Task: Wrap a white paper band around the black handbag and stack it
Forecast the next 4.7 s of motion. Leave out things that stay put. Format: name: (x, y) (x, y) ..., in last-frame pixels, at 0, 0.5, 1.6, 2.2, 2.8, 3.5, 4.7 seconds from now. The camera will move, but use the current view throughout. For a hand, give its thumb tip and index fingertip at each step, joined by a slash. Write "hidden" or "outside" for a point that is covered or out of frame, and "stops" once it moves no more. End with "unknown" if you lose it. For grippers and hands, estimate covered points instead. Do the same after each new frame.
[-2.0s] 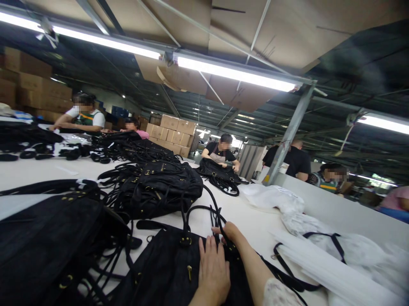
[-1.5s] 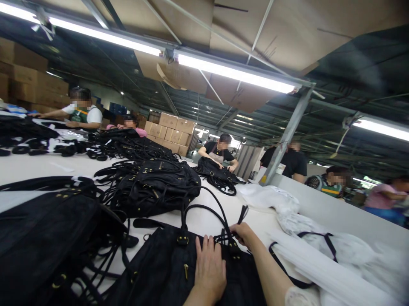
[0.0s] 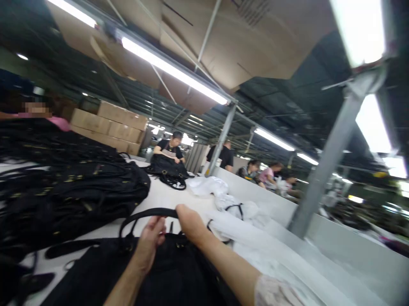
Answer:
black handbag: (157, 276) (181, 272) (123, 269) (116, 275) (111, 278) (154, 266) (159, 267)
small white tie strip: hidden hidden (166, 243) (168, 232) (178, 205) (177, 209) (169, 223)
left hand: (167, 218)/(166, 212) (174, 231)/(172, 227) (166, 234)/(165, 229) (166, 235)/(165, 232) (164, 220)/(169, 219) (167, 220)/(171, 230) (162, 219)/(163, 219)
right hand: (181, 217)/(176, 216) (218, 235)/(216, 237) (166, 262)/(158, 261) (162, 237)/(164, 239) (169, 209)/(171, 213) (163, 214)/(168, 221) (167, 219)/(172, 229)

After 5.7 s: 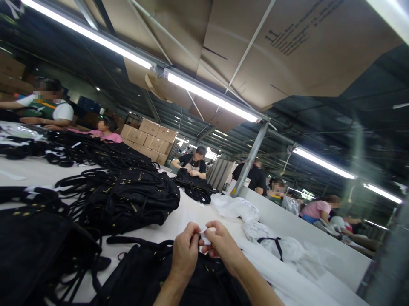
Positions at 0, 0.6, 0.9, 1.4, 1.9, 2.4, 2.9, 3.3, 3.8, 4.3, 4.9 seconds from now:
black handbag: (198, 281) (194, 284) (195, 285) (195, 283) (196, 281) (190, 285) (191, 285) (180, 293) (174, 300) outside outside
wide white paper band: (188, 222) (188, 222) (188, 222) (188, 222) (188, 222) (188, 222) (188, 222) (188, 222) (180, 235) (191, 242) (194, 244)
small white tie strip: (206, 237) (206, 244) (208, 227) (206, 239) (205, 236) (208, 231) (211, 202) (186, 220) stops
left hand: (197, 234)/(200, 237) (198, 241)/(203, 243) (199, 233)/(205, 226) (199, 233)/(201, 244) (200, 231)/(203, 232) (198, 241)/(204, 243) (186, 270)/(191, 264) (185, 274)/(190, 264) (187, 275)/(189, 263) (190, 275)/(191, 265) outside
right hand: (203, 230)/(204, 227) (207, 228)/(207, 230) (209, 217)/(211, 221) (206, 226)/(206, 230) (208, 220)/(209, 226) (209, 213)/(211, 219) (216, 192)/(215, 194) (184, 249)/(186, 252) (189, 240)/(192, 240) (198, 231)/(198, 234) (199, 231)/(197, 231)

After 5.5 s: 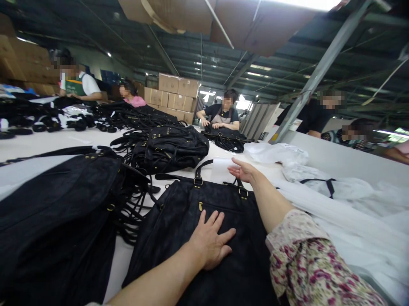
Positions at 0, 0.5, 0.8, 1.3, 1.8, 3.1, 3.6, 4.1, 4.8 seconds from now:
black handbag: (208, 238) (237, 270) (238, 299) (236, 282) (233, 283) (233, 283) (233, 283) (233, 283) (234, 295)
left hand: (235, 250)/(236, 231) (239, 282)/(229, 272) outside outside outside outside/(228, 305) outside outside outside
right hand: (233, 158)/(231, 160) (238, 212)/(240, 213) (245, 246)/(233, 231) (244, 270)/(227, 255) (253, 296)/(228, 277) unknown

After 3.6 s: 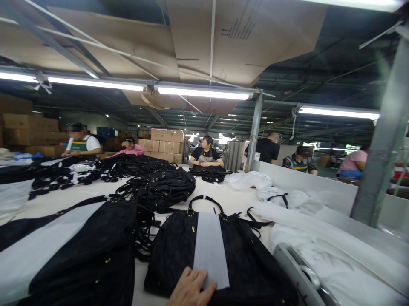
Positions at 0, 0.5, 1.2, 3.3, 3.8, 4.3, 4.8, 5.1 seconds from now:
black handbag: (212, 255) (212, 255) (213, 262) (214, 263) (215, 268) (215, 264) stops
wide white paper band: (210, 249) (211, 252) (212, 257) (214, 259) (214, 266) (215, 261) (214, 258) (214, 257)
left hand: (212, 292)/(217, 283) (214, 304)/(220, 289) (204, 292)/(207, 291) outside outside (198, 288)/(199, 290) (197, 288)/(199, 275) (197, 290)/(199, 254)

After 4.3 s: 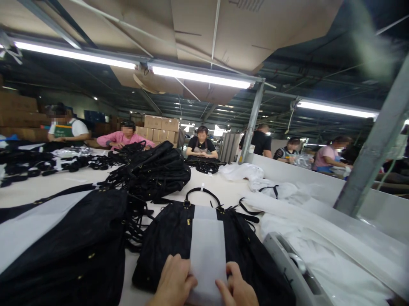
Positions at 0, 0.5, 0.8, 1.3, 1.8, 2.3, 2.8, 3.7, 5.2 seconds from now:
black handbag: (208, 253) (206, 252) (206, 251) (201, 249) stops
wide white paper band: (208, 251) (206, 247) (206, 247) (207, 241) (207, 240) (207, 238) (205, 241) (205, 238) (205, 237)
piece of clear tape: hidden hidden hidden hidden hidden outside (264, 283) (213, 237) hidden
left hand: (189, 277)/(191, 279) (189, 277)/(190, 264) (189, 279)/(192, 243) (211, 272)/(217, 259) (214, 268)/(219, 256) (218, 257)/(216, 254) (215, 265)/(215, 252) (219, 264)/(221, 252) (214, 260)/(219, 250)

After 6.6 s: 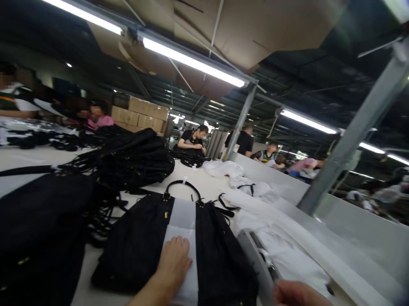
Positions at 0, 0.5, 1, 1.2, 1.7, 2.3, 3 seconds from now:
black handbag: (179, 251) (179, 251) (179, 251) (179, 251) (179, 251) (176, 242) (180, 246)
wide white paper band: (182, 238) (182, 234) (184, 236) (185, 233) (183, 234) (180, 229) (184, 243)
piece of clear tape: hidden (169, 231) (168, 232) (177, 227) hidden hidden hidden
left hand: (186, 259)/(187, 243) (191, 263)/(186, 254) (181, 255)/(185, 248) (184, 256)/(186, 251) (184, 256)/(185, 249) (180, 265)/(178, 245) (115, 280)/(119, 281)

